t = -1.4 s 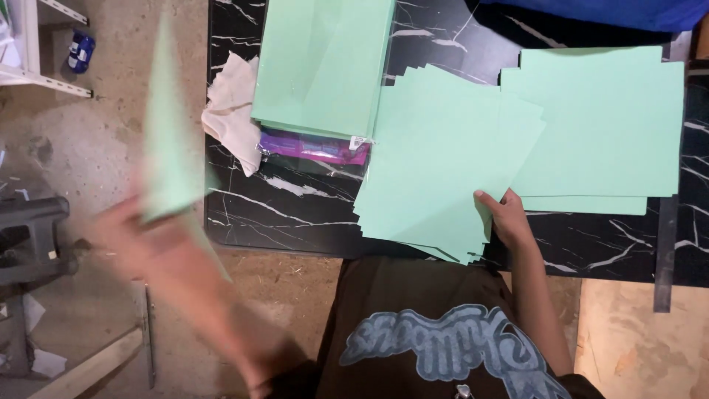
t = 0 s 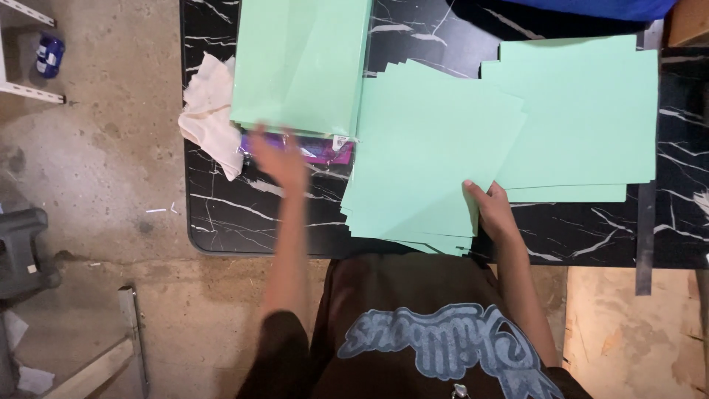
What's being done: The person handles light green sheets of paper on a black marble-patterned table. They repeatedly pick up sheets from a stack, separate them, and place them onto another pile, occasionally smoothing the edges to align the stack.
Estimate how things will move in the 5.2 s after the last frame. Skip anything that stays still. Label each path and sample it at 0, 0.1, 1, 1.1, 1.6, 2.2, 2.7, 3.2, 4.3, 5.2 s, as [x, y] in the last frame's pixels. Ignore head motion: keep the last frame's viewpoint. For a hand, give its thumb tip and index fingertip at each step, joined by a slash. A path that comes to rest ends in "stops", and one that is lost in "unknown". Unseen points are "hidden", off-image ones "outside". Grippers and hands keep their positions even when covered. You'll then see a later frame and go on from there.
loose bunch of light green sheets: [427, 157] [424, 157] [425, 157] [424, 158] [426, 158] [451, 218] [441, 154] [431, 156] [493, 123] [470, 151]
light green paper sheet: hidden [301, 58] [302, 57] [302, 59] [278, 159] [451, 90] [469, 167] [423, 174] hidden hidden
left hand: [287, 126]/[261, 123] [254, 114]/[245, 123] [263, 122]/[264, 128] [263, 126]/[265, 128] [217, 219]/[222, 213] [435, 231]/[446, 220] [467, 234]/[464, 225] [444, 242]/[443, 233] [361, 131]/[363, 144] [393, 156]/[368, 123]
right hand: [465, 182]/[469, 187] [464, 182]/[464, 188] [464, 183]/[465, 187] [465, 182]/[464, 188] [461, 184]/[465, 184] [477, 196]/[479, 185] [478, 194]/[476, 189] [509, 174]/[473, 181] [514, 184]/[522, 169] [491, 184]/[503, 149]

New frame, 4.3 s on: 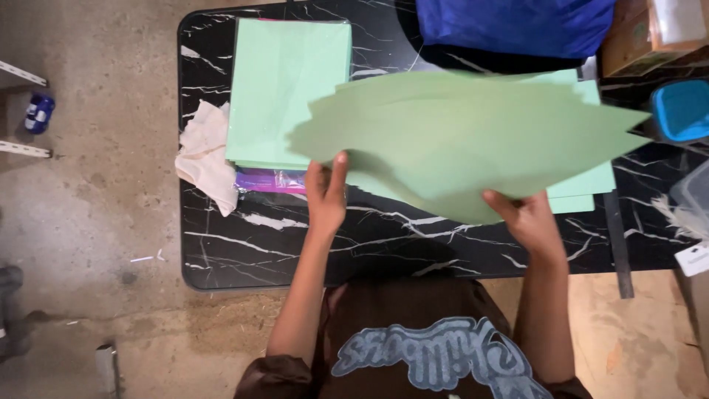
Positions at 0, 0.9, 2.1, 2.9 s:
loose bunch of light green sheets: [460, 142] [443, 165] [442, 166] [456, 153]
left hand: [347, 157]/[350, 169] [377, 173]/[353, 146] [365, 158]/[361, 134] [387, 179]/[378, 167]
right hand: [486, 193]/[491, 181] [466, 195]/[472, 164] [514, 166]/[514, 140] [444, 176]/[457, 168]

